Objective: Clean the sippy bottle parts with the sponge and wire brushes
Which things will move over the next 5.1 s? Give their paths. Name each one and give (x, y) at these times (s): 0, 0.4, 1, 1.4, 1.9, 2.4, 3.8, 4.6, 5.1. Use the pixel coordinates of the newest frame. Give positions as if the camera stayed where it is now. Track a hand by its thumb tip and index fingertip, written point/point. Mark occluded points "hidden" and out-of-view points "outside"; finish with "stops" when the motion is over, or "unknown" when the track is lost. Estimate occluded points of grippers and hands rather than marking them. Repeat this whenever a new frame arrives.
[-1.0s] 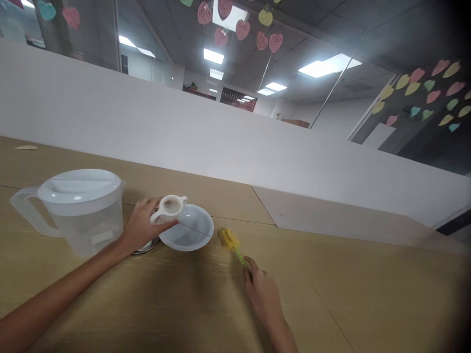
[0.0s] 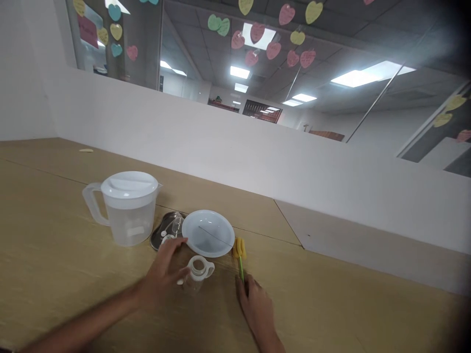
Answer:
yellow sponge brush with green handle: (241, 261) (245, 247) stops
thin wire brush: (213, 236) (213, 236) (213, 228) (217, 221) (234, 217) (233, 219) (232, 222) (230, 218) (229, 216)
straw insert with round disc: (177, 217) (178, 214) (179, 211) (180, 210) (209, 213) (211, 217) (213, 221) (214, 222) (222, 223)
left hand: (189, 262)/(188, 238) (173, 227)/(178, 223) (174, 217)/(175, 221) (173, 207)/(172, 212) (202, 214)/(205, 218) (204, 216)/(207, 221) (207, 218)/(212, 223) (213, 219)/(218, 226) (220, 219)/(224, 223)
right hand: (243, 278)/(242, 282) (236, 246)/(236, 245) (217, 233)/(213, 233) (217, 217)/(212, 220) (258, 232)/(245, 229) (252, 231)/(240, 234) (247, 231)/(236, 232) (224, 216)/(217, 220) (238, 214)/(229, 218)

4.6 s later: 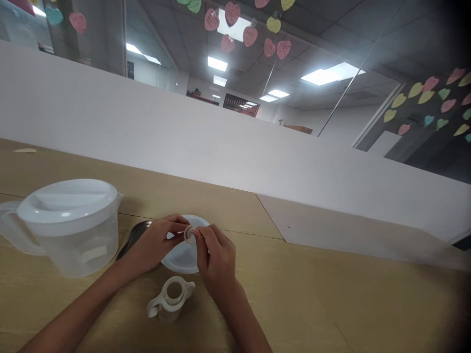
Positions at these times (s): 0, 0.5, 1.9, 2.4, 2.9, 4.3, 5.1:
thin wire brush: (206, 236) (205, 231) (234, 225) (212, 236) (194, 246) (187, 251) (187, 251)
straw insert with round disc: (190, 234) (200, 234) (182, 233) (187, 240) (190, 223) hidden (180, 289)
white screw collar ring: (141, 261) (141, 261) (141, 261) (141, 261) (141, 261) (141, 261) (170, 246)
left hand: (188, 233)/(195, 238) (196, 231)/(202, 234) (175, 245)/(178, 250) (181, 239)/(184, 242) (188, 226)/(188, 230) unknown
right hand: (198, 232)/(190, 237) (215, 229)/(205, 234) (247, 225)/(236, 228) (217, 227)/(211, 236) (208, 233)/(202, 232) (161, 294)/(165, 275) (171, 264)/(178, 226)

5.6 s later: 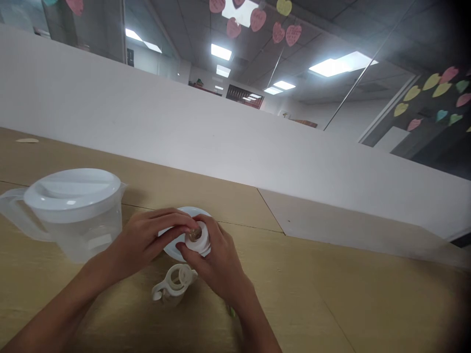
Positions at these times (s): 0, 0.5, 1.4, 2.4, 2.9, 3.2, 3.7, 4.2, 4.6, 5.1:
white screw collar ring: (198, 238) (203, 239) (209, 234) (187, 271) (174, 277) (177, 278) (177, 280) (177, 279) (177, 278) (174, 278)
clear silicone nipple: (194, 233) (199, 235) (199, 226) (189, 266) (184, 267) (181, 268) (178, 272) (179, 270) hidden hidden
left hand: (183, 227)/(195, 228) (182, 228)/(195, 231) (185, 224)/(199, 221) (174, 295)/(174, 252) (175, 294)/(177, 259) (176, 292)/(175, 253) (177, 292)/(178, 258) (177, 291)/(176, 260) stops
right hand: (181, 244)/(188, 220) (188, 241)/(196, 218) (193, 236)/(198, 219) (185, 284)/(178, 270) (177, 285)/(170, 273) (183, 271)/(178, 264) (185, 274)/(172, 276) (184, 266)/(175, 269) (177, 259)/(185, 261) (179, 263)/(174, 258)

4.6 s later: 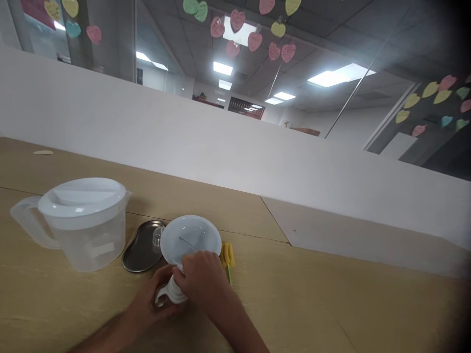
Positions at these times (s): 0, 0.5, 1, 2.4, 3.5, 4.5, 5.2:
clear sippy bottle with white handles: (172, 294) (169, 293) (162, 296) (169, 298) (169, 292) (164, 291) (163, 291)
clear silicone nipple: hidden hidden hidden (177, 275) (175, 265) hidden hidden
clear plastic bottle cap: (158, 237) (158, 237) (158, 237) (155, 243) (179, 271) (174, 275) (174, 273)
left hand: (176, 302)/(178, 269) (176, 301)/(179, 271) (175, 296)/(177, 267) (156, 249)/(161, 234) (172, 295)/(169, 256) (175, 297)/(170, 262) (173, 297)/(169, 275)
right hand: (178, 268)/(185, 270) (180, 272)/(175, 268) (171, 281)/(171, 255) (172, 286)/(182, 265) (182, 281)/(177, 249) (175, 294)/(175, 264) (173, 297)/(175, 269)

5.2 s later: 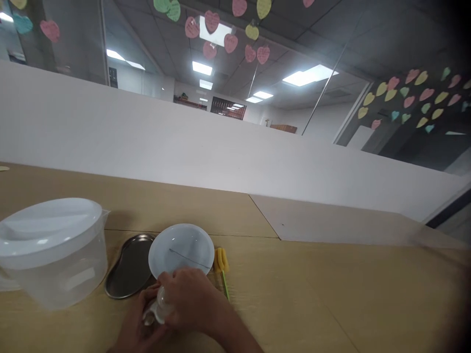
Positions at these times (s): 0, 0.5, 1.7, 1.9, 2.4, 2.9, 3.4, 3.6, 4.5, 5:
clear sippy bottle with white handles: (155, 313) (155, 312) (170, 309) (172, 310) (163, 308) (164, 313) (169, 315) stops
straw insert with round disc: hidden hidden hidden hidden hidden hidden hidden hidden (169, 304) (169, 275)
white screw collar ring: (160, 309) (160, 308) (171, 301) (172, 302) (165, 302) (167, 311) (170, 314) (170, 316) (187, 248) (191, 245)
clear silicone nipple: hidden hidden (171, 292) (173, 291) (173, 294) (172, 297) (172, 301) (172, 302) (196, 241) (201, 241)
clear plastic bottle cap: (163, 297) (161, 303) (180, 276) (173, 271) stops
left hand: (166, 318)/(160, 294) (167, 316)/(162, 294) (172, 322)/(169, 286) (172, 323)/(170, 287) (169, 321)/(170, 285) (171, 324)/(168, 285) (170, 326)/(170, 287) (169, 326)/(168, 287) (159, 313)/(166, 282) (167, 275)/(178, 266)
right hand: (165, 320)/(165, 288) (161, 320)/(164, 287) (174, 275)/(179, 254) (173, 274)/(179, 259) (157, 309)/(171, 291) (165, 309)/(167, 292) (180, 294)/(166, 299) (181, 295)/(163, 303) (199, 243)/(190, 239) (211, 240)/(200, 238)

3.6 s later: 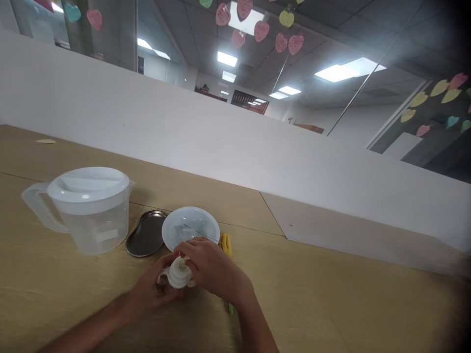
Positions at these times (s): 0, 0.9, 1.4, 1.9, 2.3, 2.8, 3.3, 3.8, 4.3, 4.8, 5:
yellow sponge brush with green handle: (227, 249) (227, 249) (227, 249) (227, 249) (227, 249) (227, 249) (227, 249) (227, 249) (227, 249) (227, 249) (230, 311)
straw insert with round disc: hidden (178, 268) (180, 244) (191, 239) (186, 237) hidden hidden hidden hidden hidden hidden
white screw collar ring: (180, 273) (199, 223) (203, 220) (222, 213) (219, 216) (186, 241) (181, 248) (179, 246) (172, 235) (173, 233) hidden
clear silicone nipple: (183, 263) (207, 219) (212, 218) (230, 214) (227, 217) (195, 239) (190, 248) (203, 234) (196, 239) hidden hidden
left hand: (176, 287)/(177, 256) (169, 272)/(177, 250) (179, 243)/(188, 239) (182, 232)/(186, 240) (185, 230)/(189, 238) (187, 249)/(189, 228) (183, 255)/(186, 234) (178, 254)/(179, 230) (178, 237)/(177, 229) (178, 237)/(177, 232) (171, 252)/(177, 240)
right hand: (190, 259)/(175, 262) (210, 220)/(202, 215) (220, 219)/(212, 215) (239, 216)/(230, 213) (236, 217)/(228, 215) (194, 242)/(184, 233) (190, 245)/(181, 246) (203, 228)/(201, 224) (201, 244)/(196, 235) (212, 242)/(210, 235) (226, 263)/(225, 257)

